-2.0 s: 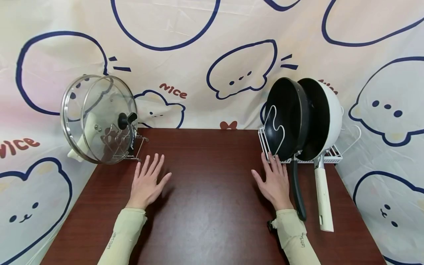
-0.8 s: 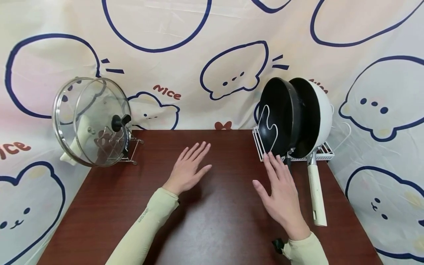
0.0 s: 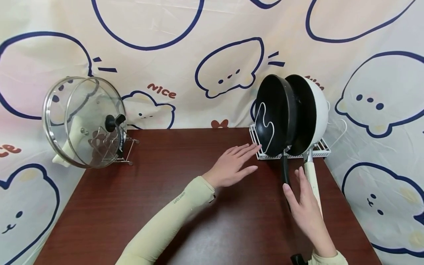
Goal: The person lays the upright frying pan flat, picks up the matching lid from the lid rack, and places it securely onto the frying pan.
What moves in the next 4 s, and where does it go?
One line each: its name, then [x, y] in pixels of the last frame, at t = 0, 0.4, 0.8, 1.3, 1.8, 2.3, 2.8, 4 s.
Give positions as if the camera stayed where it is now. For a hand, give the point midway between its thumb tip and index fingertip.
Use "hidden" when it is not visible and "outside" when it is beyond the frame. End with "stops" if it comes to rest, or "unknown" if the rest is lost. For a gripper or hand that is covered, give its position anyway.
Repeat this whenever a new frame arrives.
left hand: [254, 157] [267, 157] [271, 160] [280, 165] [289, 166] stops
right hand: [288, 175] [281, 182] [276, 184] [275, 189] stops

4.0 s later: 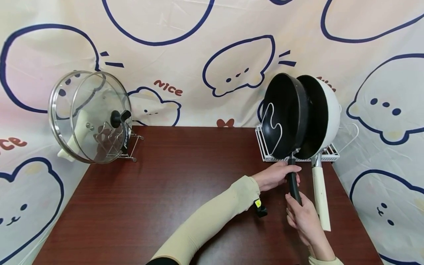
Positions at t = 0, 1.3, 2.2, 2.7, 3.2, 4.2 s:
black frying pan: [286, 117] [298, 107] [306, 99] [309, 95] [312, 90] [312, 80]
left hand: [296, 172] [303, 168] [308, 168] stops
right hand: [282, 195] [287, 194] [289, 196] stops

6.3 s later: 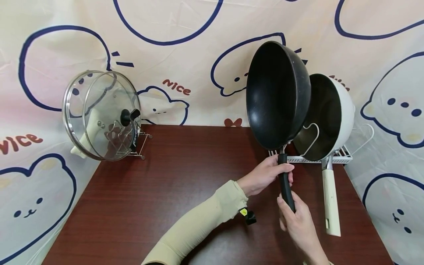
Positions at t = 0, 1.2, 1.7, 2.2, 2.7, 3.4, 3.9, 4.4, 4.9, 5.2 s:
black frying pan: [278, 99] [266, 109] [264, 112] [262, 115] [259, 117] [257, 120] [254, 121] [252, 123] [250, 125] [249, 126]
left hand: [287, 168] [278, 169] [276, 171] [274, 171] [271, 171] [269, 172] [268, 172] [266, 173] stops
right hand: [273, 198] [265, 199] [263, 201] [262, 202] [259, 201] [258, 202] stops

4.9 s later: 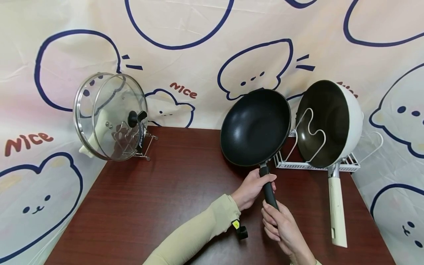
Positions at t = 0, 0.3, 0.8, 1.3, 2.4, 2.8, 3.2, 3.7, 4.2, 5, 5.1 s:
black frying pan: [256, 130] [254, 131] [254, 132] [252, 134] [250, 136] [249, 136] stops
right hand: [260, 208] [260, 207] [260, 208] [259, 207] [259, 206] [258, 206] [256, 204] stops

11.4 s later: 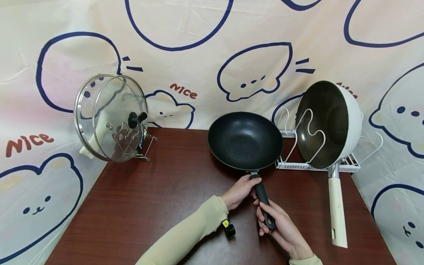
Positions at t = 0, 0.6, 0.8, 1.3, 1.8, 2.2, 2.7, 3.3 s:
left hand: [257, 181] [240, 176] [231, 170] [207, 149] [165, 125] [143, 121] [133, 123] [136, 127]

